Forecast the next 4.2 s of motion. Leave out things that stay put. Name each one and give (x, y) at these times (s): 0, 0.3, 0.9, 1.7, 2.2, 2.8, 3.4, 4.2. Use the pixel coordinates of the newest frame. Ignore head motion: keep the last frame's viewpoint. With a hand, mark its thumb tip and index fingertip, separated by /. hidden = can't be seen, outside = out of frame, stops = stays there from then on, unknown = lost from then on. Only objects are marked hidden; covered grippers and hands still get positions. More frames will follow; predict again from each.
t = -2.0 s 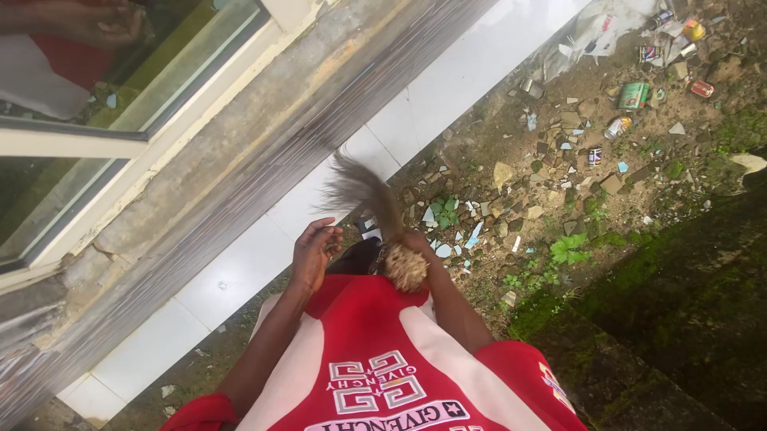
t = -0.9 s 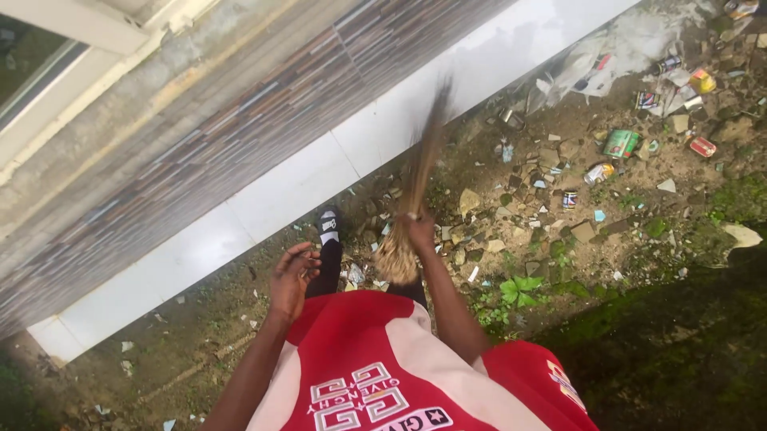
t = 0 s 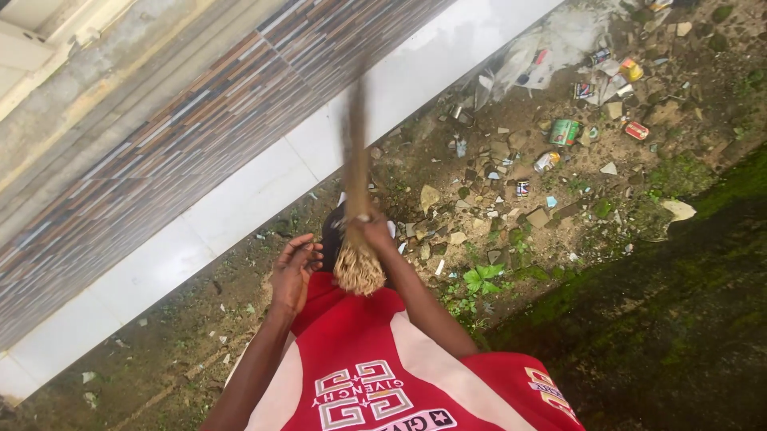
bundled straw hand broom: (356, 186) (380, 165) (372, 144) (392, 119) (482, 59) (562, 21) (492, 75) (465, 94)
left hand: (309, 248)/(311, 239) (305, 221)/(310, 214) (353, 135)/(354, 129) (359, 92)/(361, 86) (383, 83)/(380, 79) (454, 75)/(450, 70) (494, 63)/(492, 60) (477, 93)/(477, 87)
right hand: (351, 222)/(364, 202) (381, 191)/(382, 185) (382, 168)/(387, 159) (396, 140)/(395, 137) (476, 83)/(481, 78) (560, 36)/(553, 41) (507, 86)/(499, 84) (482, 106)/(478, 109)

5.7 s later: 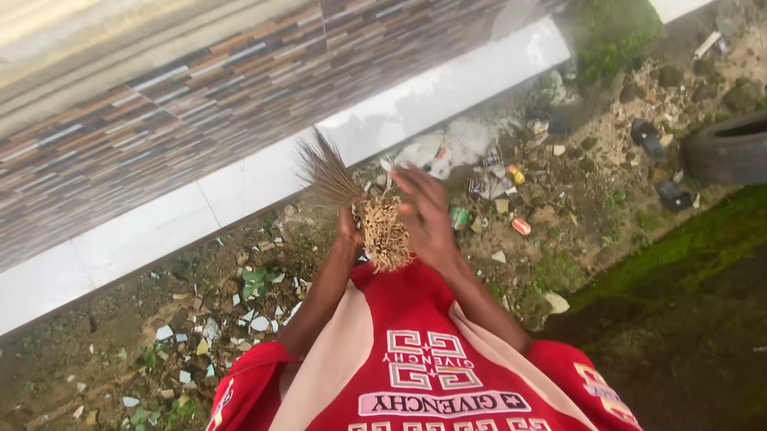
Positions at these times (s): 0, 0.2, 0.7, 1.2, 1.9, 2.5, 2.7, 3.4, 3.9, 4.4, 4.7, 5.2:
bundled straw hand broom: (356, 201) (355, 192) (394, 164) (434, 161) (368, 178) (350, 188) (329, 183) (334, 194) (359, 184) (404, 124) (476, 85) (458, 110)
left hand: (363, 190)/(366, 190) (380, 193)/(383, 194) (403, 163)/(419, 159) (431, 159)/(450, 157) (404, 171)/(415, 157) (353, 201)/(375, 175) (364, 198)/(374, 184) (373, 194)/(369, 206) (375, 192)/(380, 192) (406, 154)/(397, 157) (427, 139)/(425, 142) (454, 102)/(454, 102)
right hand: (401, 203)/(393, 175) (386, 200)/(386, 173) (448, 163)/(449, 125) (539, 123)/(519, 104) (411, 210)/(416, 168) (429, 230)/(415, 190) (409, 228)/(415, 224) (399, 243)/(401, 214) (391, 221)/(393, 190) (413, 145)/(415, 148) (474, 116)/(472, 118) (464, 138)/(471, 132)

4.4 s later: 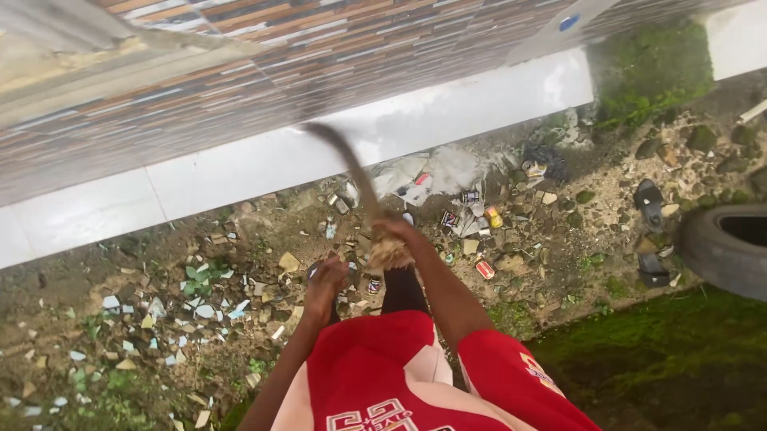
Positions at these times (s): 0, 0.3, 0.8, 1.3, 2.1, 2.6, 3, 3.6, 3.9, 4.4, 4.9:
bundled straw hand broom: (366, 192) (457, 161) (437, 173) (455, 171) (525, 178) (496, 172) (551, 154) (553, 138) (599, 143) (585, 124) (628, 117)
left hand: (339, 264)/(335, 256) (366, 252)/(368, 247) (402, 221)/(405, 217) (437, 197)/(438, 192) (496, 167)/(500, 163) (549, 152)/(551, 150) (553, 139)/(556, 135) (569, 121)/(570, 119) (581, 116)/(582, 113) (596, 108)/(598, 105) (654, 119)/(649, 115)
right hand: (368, 224)/(374, 217) (444, 201)/(445, 197) (434, 210)/(447, 200) (454, 202)/(461, 197) (506, 201)/(505, 202) (497, 205)/(504, 205) (549, 191)/(543, 185) (545, 163)/(545, 163) (568, 153)/(564, 156) (569, 143)/(566, 150) (610, 136)/(604, 139)

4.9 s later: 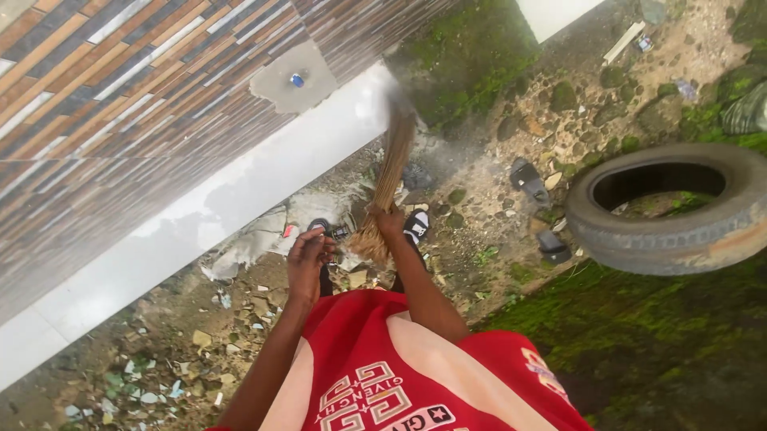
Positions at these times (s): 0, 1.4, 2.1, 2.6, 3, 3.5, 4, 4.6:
bundled straw hand broom: (389, 177) (431, 192) (482, 160) (474, 124) (511, 89) (547, 70) (581, 65) (616, 37)
left hand: (318, 237)/(320, 230) (400, 237)/(401, 230) (439, 206)/(440, 199) (479, 134)/(481, 126) (485, 93)/(482, 87) (526, 46)/(525, 43) (543, 38)/(540, 33) (618, 29)/(614, 27)
right hand: (368, 207)/(379, 202) (435, 225)/(443, 216) (472, 183)/(475, 188) (476, 144)/(483, 132) (511, 125)/(513, 124) (547, 108)/(543, 115) (571, 97)/(566, 104) (617, 77)/(605, 82)

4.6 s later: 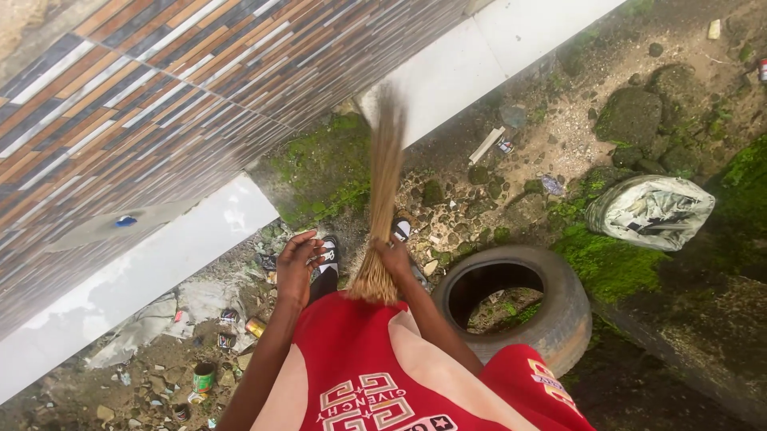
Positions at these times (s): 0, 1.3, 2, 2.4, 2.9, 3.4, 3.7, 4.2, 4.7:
bundled straw hand broom: (382, 201) (407, 194) (441, 170) (418, 170) (454, 132) (489, 116) (449, 136) (468, 127) (576, 78)
left hand: (311, 242)/(315, 235) (371, 227)/(373, 220) (404, 204)/(406, 199) (422, 184)/(423, 179) (456, 141)/(456, 136) (464, 122)/(463, 116) (493, 106)/(493, 99) (510, 96)/(508, 90) (577, 77)/(572, 71)
right hand: (374, 242)/(382, 235) (408, 227)/(414, 224) (433, 192)/(432, 202) (426, 199)/(430, 192) (460, 164)/(459, 163) (485, 152)/(488, 155) (461, 159)/(462, 165) (485, 158)/(486, 154) (586, 109)/(582, 114)

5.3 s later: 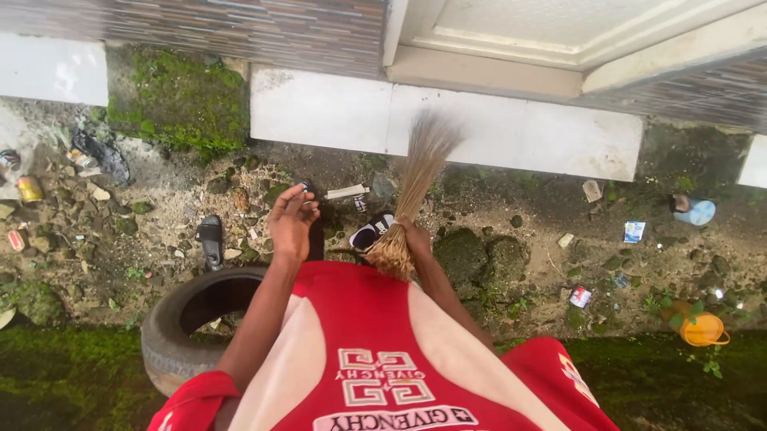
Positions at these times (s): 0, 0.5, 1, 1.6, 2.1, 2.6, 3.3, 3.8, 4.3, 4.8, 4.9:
bundled straw hand broom: (411, 194) (409, 207) (359, 188) (373, 183) (472, 183) (463, 177) (469, 170) (473, 154) (550, 174) (530, 181) (558, 191)
left hand: (300, 193)/(302, 187) (295, 208)/(296, 201) (308, 203)/(309, 195) (350, 199)/(354, 193) (339, 197)/(342, 193) (433, 169)/(439, 165) (516, 147)/(522, 143) (502, 110)/(504, 104) (510, 108)/(513, 104) (515, 126)/(520, 121) (511, 127)/(514, 122)
right hand: (400, 217)/(400, 228) (405, 229)/(400, 240) (363, 213)/(369, 211) (380, 209)/(377, 211) (463, 193)/(457, 200) (456, 198)/(453, 206) (458, 186)/(454, 188) (479, 180)/(469, 177) (537, 191)/(525, 193) (520, 198)/(513, 212) (545, 200)/(530, 207)

